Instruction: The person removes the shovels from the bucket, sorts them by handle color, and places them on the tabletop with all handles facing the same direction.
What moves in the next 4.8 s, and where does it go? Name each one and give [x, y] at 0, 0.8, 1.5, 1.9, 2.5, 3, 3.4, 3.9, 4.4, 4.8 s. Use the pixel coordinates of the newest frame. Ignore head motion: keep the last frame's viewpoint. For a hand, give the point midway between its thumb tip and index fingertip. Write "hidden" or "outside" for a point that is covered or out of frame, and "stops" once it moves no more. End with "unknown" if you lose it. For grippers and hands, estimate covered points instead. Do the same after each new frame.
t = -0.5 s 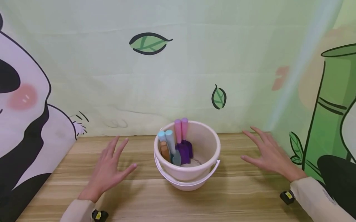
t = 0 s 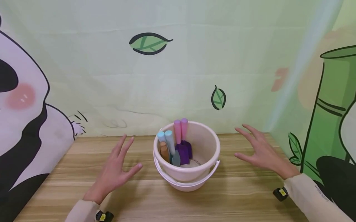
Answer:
pale pink plastic bucket: [186, 156] [186, 156] [186, 156] [186, 156] [187, 156] [187, 156] [187, 157] [186, 157] [180, 157] [172, 157]
purple shovel with pink handle: [184, 141] [184, 141] [184, 141] [184, 141] [184, 141] [184, 141] [184, 141] [183, 142] [178, 142] [172, 142]
left hand: [139, 148] [150, 146] [158, 146] [160, 145] [160, 146] [160, 146] [160, 147] [159, 146] [153, 146] [147, 147]
right hand: [229, 139] [220, 136] [213, 136] [211, 138] [211, 138] [211, 138] [211, 138] [210, 138] [204, 138] [198, 138]

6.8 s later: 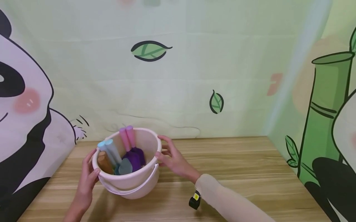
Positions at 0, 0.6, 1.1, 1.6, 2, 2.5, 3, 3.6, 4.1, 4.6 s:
left hand: [102, 154] [96, 155] [96, 155] [96, 154] [94, 154] [98, 154] stops
right hand: [157, 142] [152, 142] [151, 142] [151, 142] [151, 142] [150, 140] [145, 131] [133, 125] [126, 122] [120, 126]

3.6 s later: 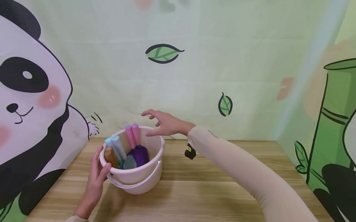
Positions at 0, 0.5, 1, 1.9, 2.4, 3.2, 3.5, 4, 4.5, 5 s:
purple shovel with pink handle: [139, 146] [139, 146] [139, 146] [138, 146] [139, 145] [140, 142] [141, 140] [142, 136] [143, 127] [147, 115]
right hand: [144, 123] [137, 120] [132, 123] [134, 127] [135, 127] [137, 125] [139, 123] [140, 118] [140, 108] [146, 93]

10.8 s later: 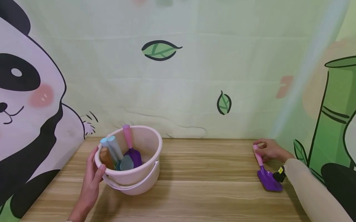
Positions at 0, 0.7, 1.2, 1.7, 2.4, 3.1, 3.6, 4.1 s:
right hand: [246, 145] [246, 146] [246, 146] [247, 144] [248, 139] [239, 131] [231, 124] [220, 118]

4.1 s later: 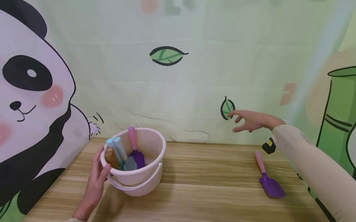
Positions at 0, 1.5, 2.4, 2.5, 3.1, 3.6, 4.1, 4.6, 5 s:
right hand: [223, 123] [188, 114] [164, 112] [162, 112] [148, 115] [138, 118] [129, 124] [127, 129] [128, 131]

